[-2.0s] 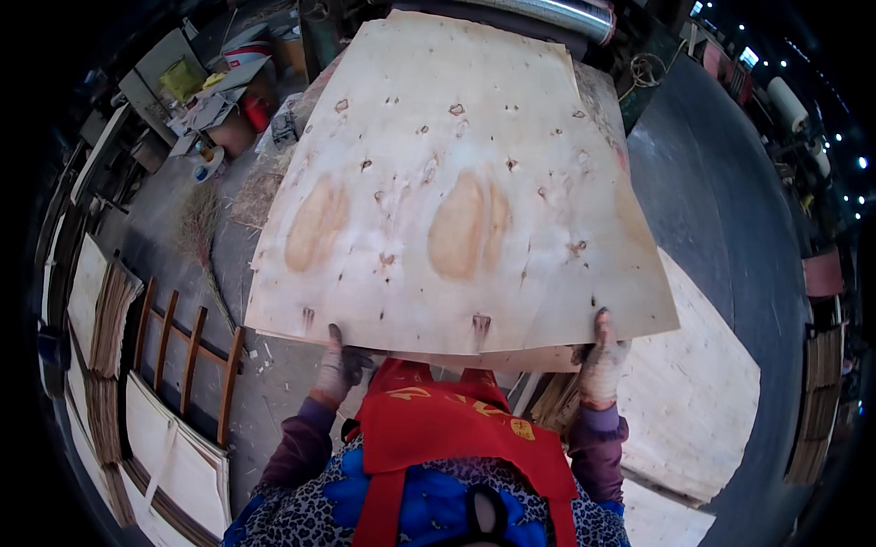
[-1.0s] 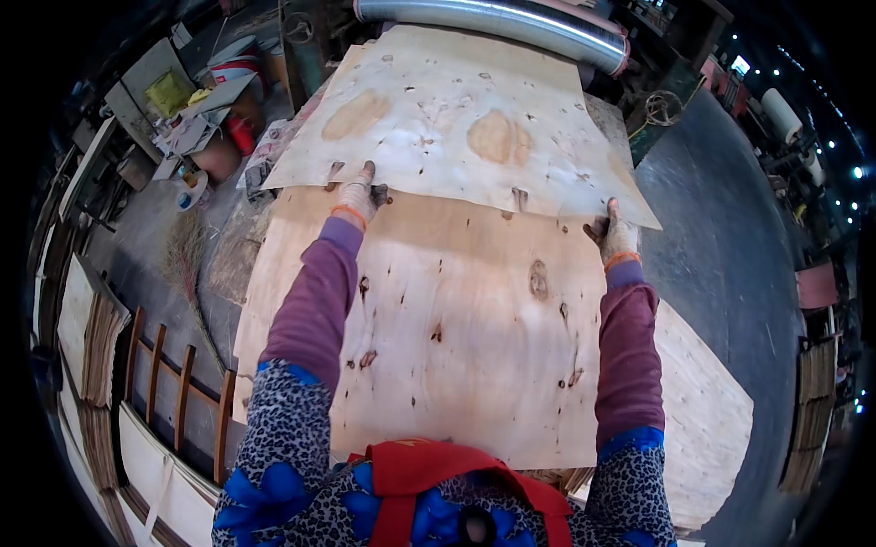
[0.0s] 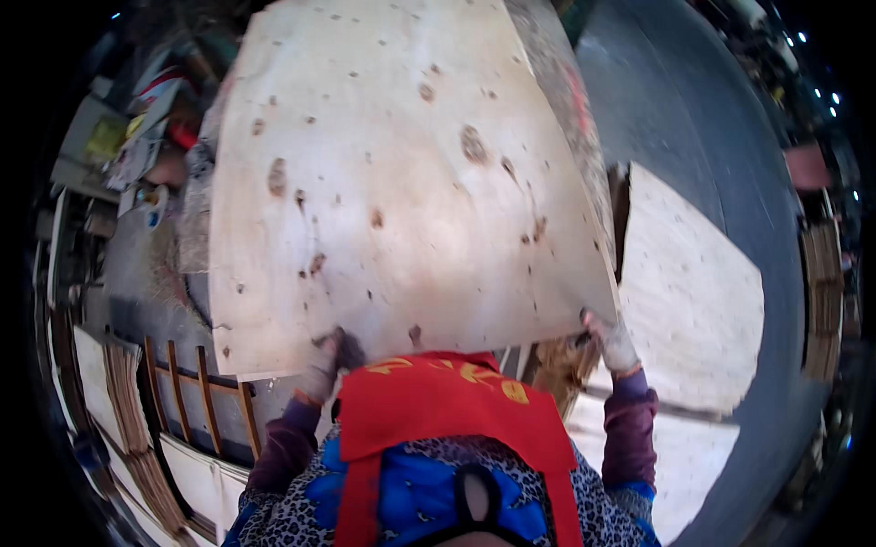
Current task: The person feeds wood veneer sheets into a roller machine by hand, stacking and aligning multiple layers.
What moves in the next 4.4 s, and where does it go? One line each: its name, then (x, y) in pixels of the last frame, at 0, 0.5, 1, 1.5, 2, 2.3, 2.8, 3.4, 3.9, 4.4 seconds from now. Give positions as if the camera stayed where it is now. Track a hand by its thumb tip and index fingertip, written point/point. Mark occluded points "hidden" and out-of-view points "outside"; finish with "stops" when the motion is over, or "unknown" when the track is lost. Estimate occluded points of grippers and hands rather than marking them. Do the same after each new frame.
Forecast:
veneer sheet with oval brown knots: (397, 164) (381, 162) (368, 172) (372, 152) (377, 131) (378, 161) (352, 129) (293, 112) hidden hidden
veneer sheet with dark streaks and a crack: hidden hidden (398, 431) (398, 431) (398, 431) (398, 431) (398, 431) (398, 431) (395, 379) (377, 386)
left hand: (340, 332)/(349, 336) (312, 364)/(336, 362) (305, 340)/(327, 334) (313, 265)/(328, 264) (304, 226)/(312, 220) (321, 272)/(325, 263) (307, 214)/(315, 211) (309, 325)/(318, 315) (359, 420)/(363, 423) (335, 431)/(344, 431)
right hand: (591, 319)/(589, 309) (630, 312)/(617, 306) (574, 340)/(566, 329) (543, 385)/(540, 375) (550, 401)/(548, 391) (540, 384)/(532, 370) (481, 196)/(478, 191) (581, 323)/(576, 316) (574, 381)/(573, 387) (575, 384)/(571, 382)

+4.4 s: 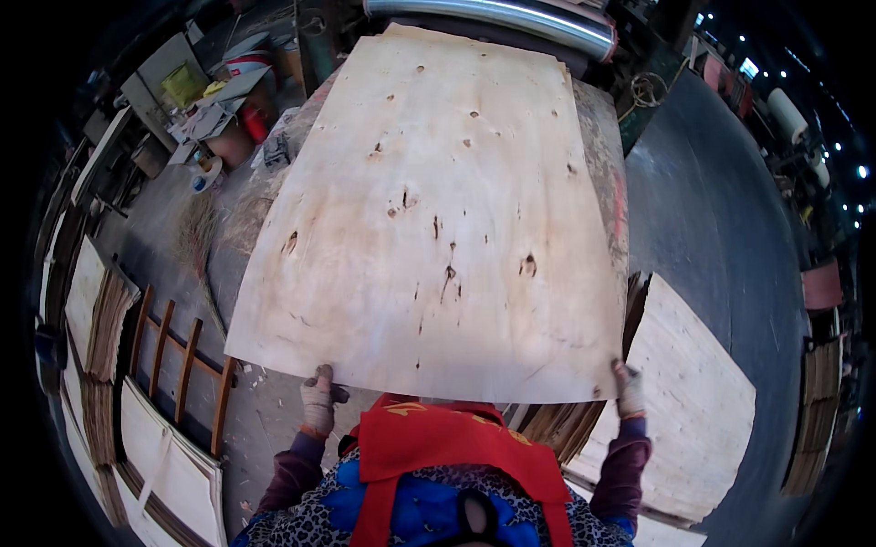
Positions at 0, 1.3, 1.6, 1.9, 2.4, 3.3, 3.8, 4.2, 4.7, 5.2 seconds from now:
veneer sheet with dark streaks and a crack: (445, 196) (430, 203) (429, 216) (411, 207) (433, 201) (447, 180) hidden hidden hidden hidden
yellowish knotted veneer sheet: hidden hidden hidden hidden (432, 257) (432, 257) (432, 257) (426, 227) (474, 272) (405, 227)
left hand: (328, 366)/(338, 377) (316, 363)/(318, 362) (324, 350)/(328, 348) (368, 399)/(373, 383) (319, 304)/(321, 302) (384, 236)/(394, 233) (361, 340)/(371, 342) (353, 335)/(366, 341) (436, 361)/(423, 344) (381, 331)/(381, 326)
right hand: (617, 364)/(611, 367) (583, 377)/(580, 374) (584, 364)/(581, 363) (589, 372)/(587, 371) (558, 343)/(557, 341) (563, 232)/(566, 224) (525, 379)/(522, 371) (542, 359)/(535, 355) (466, 347)/(478, 339) (533, 343)/(539, 335)

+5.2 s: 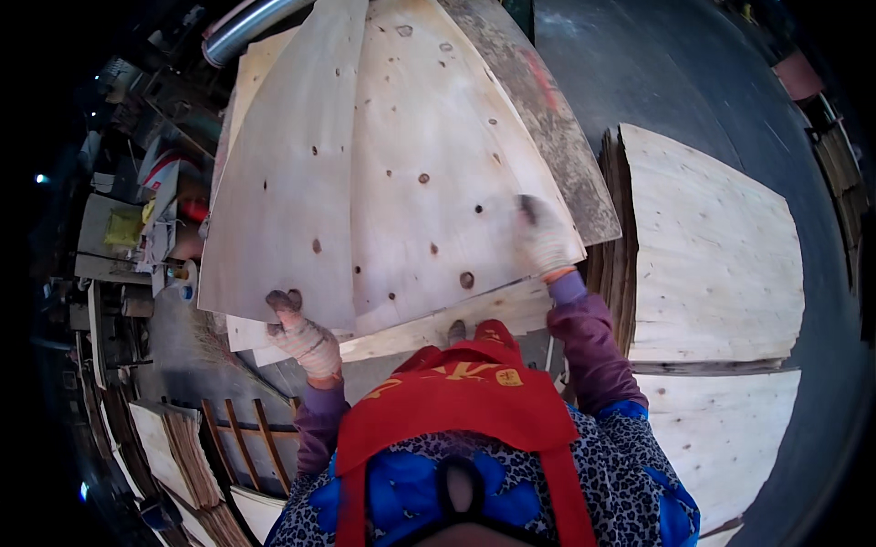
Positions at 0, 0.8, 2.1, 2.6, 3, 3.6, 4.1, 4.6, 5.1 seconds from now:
yellowish knotted veneer sheet: (287, 178) (310, 158) (232, 164) (282, 131) (375, 133) (347, 190) (348, 227) (331, 270) (282, 248)
pale veneer sheet with oval brown knots: (438, 157) (374, 129) (308, 150) (303, 103) (386, 121) hidden hidden hidden hidden
veneer sheet with blue-grey stains: hidden (476, 131) (439, 156) (355, 130) (405, 131) hidden hidden hidden hidden
left hand: (278, 301)/(287, 296) (314, 296)/(304, 287) (254, 310)/(234, 294) (301, 318)/(275, 305) (388, 299)/(377, 288) (459, 401)/(462, 365) (408, 460)/(425, 432) (253, 410)/(257, 397) (269, 319)/(286, 321)
right hand: (522, 213)/(526, 199) (384, 198)/(391, 178) (546, 197)/(560, 191) (292, 178)/(314, 177) (367, 186)/(379, 188) (499, 111)/(500, 114) (582, 148)/(580, 149) (593, 325)/(595, 308) (308, 331)/(310, 313)

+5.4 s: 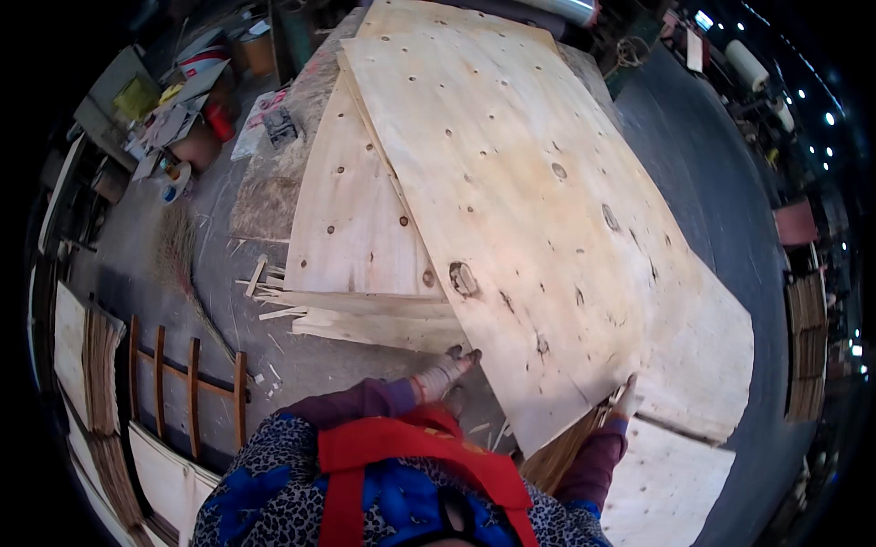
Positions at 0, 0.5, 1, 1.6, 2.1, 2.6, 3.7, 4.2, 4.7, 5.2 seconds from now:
yellowish knotted veneer sheet: (527, 198) (527, 190) (462, 164) (481, 170) (533, 130) (515, 64) hidden hidden hidden hidden
pale veneer sheet with oval brown knots: hidden hidden hidden hidden (516, 290) (516, 290) (556, 172) (577, 135) (601, 142) (632, 228)
left hand: (475, 354)/(471, 354) (486, 305)/(482, 292) (300, 225)/(299, 211) (334, 303)/(326, 298) (419, 253)/(430, 261) (400, 134)/(406, 140) (478, 270)/(485, 280) (483, 297)/(493, 322) (498, 267)/(499, 272) (478, 257)/(485, 257)
right hand: (633, 373)/(633, 378) (638, 363)/(628, 355) (470, 315)/(465, 315) (614, 280)/(598, 287) (633, 245)/(625, 245) (613, 155)/(607, 160) (651, 294)/(646, 293) (670, 268)/(663, 278) (670, 297)/(655, 303) (646, 370)/(635, 373)

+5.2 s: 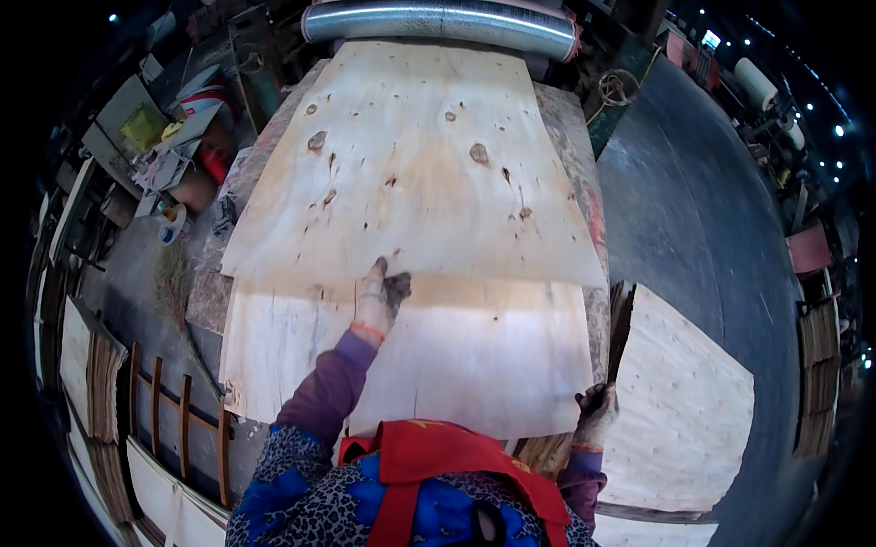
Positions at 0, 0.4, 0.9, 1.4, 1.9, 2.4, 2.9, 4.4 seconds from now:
pale veneer sheet with oval brown knots: (418, 157) (425, 212) (425, 212) hidden hidden hidden hidden hidden
veneer sheet with blue-grey stains: (438, 335) (438, 335) (434, 312) (412, 307) (399, 275) (406, 198) (438, 172) hidden
veneer sheet with small round knots: hidden hidden hidden hidden (448, 451) (448, 451) (448, 451) (374, 304)
left hand: (379, 260)/(395, 262) (395, 228)/(405, 228) (374, 388)/(390, 391) (339, 451)/(362, 460) (327, 416)/(334, 409) (344, 312)/(350, 310) (378, 248)/(387, 250) (352, 414)/(366, 411)
right hand: (616, 385)/(602, 390) (612, 455)/(605, 447) (596, 447)/(590, 452) (626, 443)/(610, 446) (610, 409)/(596, 407) (610, 407)/(595, 402) (597, 436)/(592, 431) (569, 437)/(543, 428)

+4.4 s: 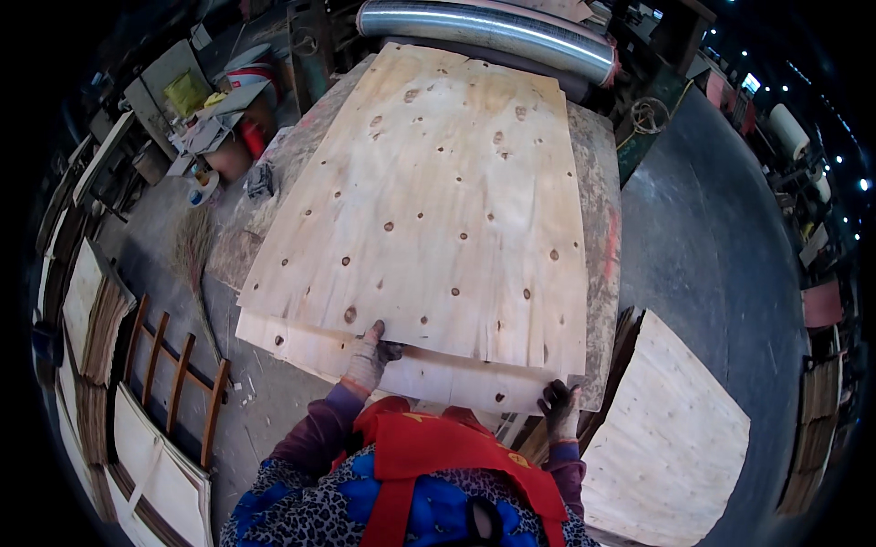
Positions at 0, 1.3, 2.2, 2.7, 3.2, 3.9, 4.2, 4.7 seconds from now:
veneer sheet with small round knots: (431, 198) (475, 144) hidden hidden hidden hidden hidden hidden
whitish veneer sheet with small knots: (438, 379) (431, 302) (423, 281) (417, 294) (420, 301) (427, 272) (408, 291) (374, 390)
left hand: (380, 323)/(392, 327) (346, 372)/(358, 387) (346, 410)/(356, 413) (283, 412)/(296, 406) (335, 471)/(350, 463) (323, 393)/(333, 385) (294, 397)/(304, 386) (264, 445)/(282, 448)
right hand: (580, 390)/(555, 383) (561, 447)/(553, 452) (585, 448)/(573, 433) (595, 386)/(572, 372) (595, 386)/(592, 376) (563, 381)/(568, 379) (544, 428)/(545, 422) outside

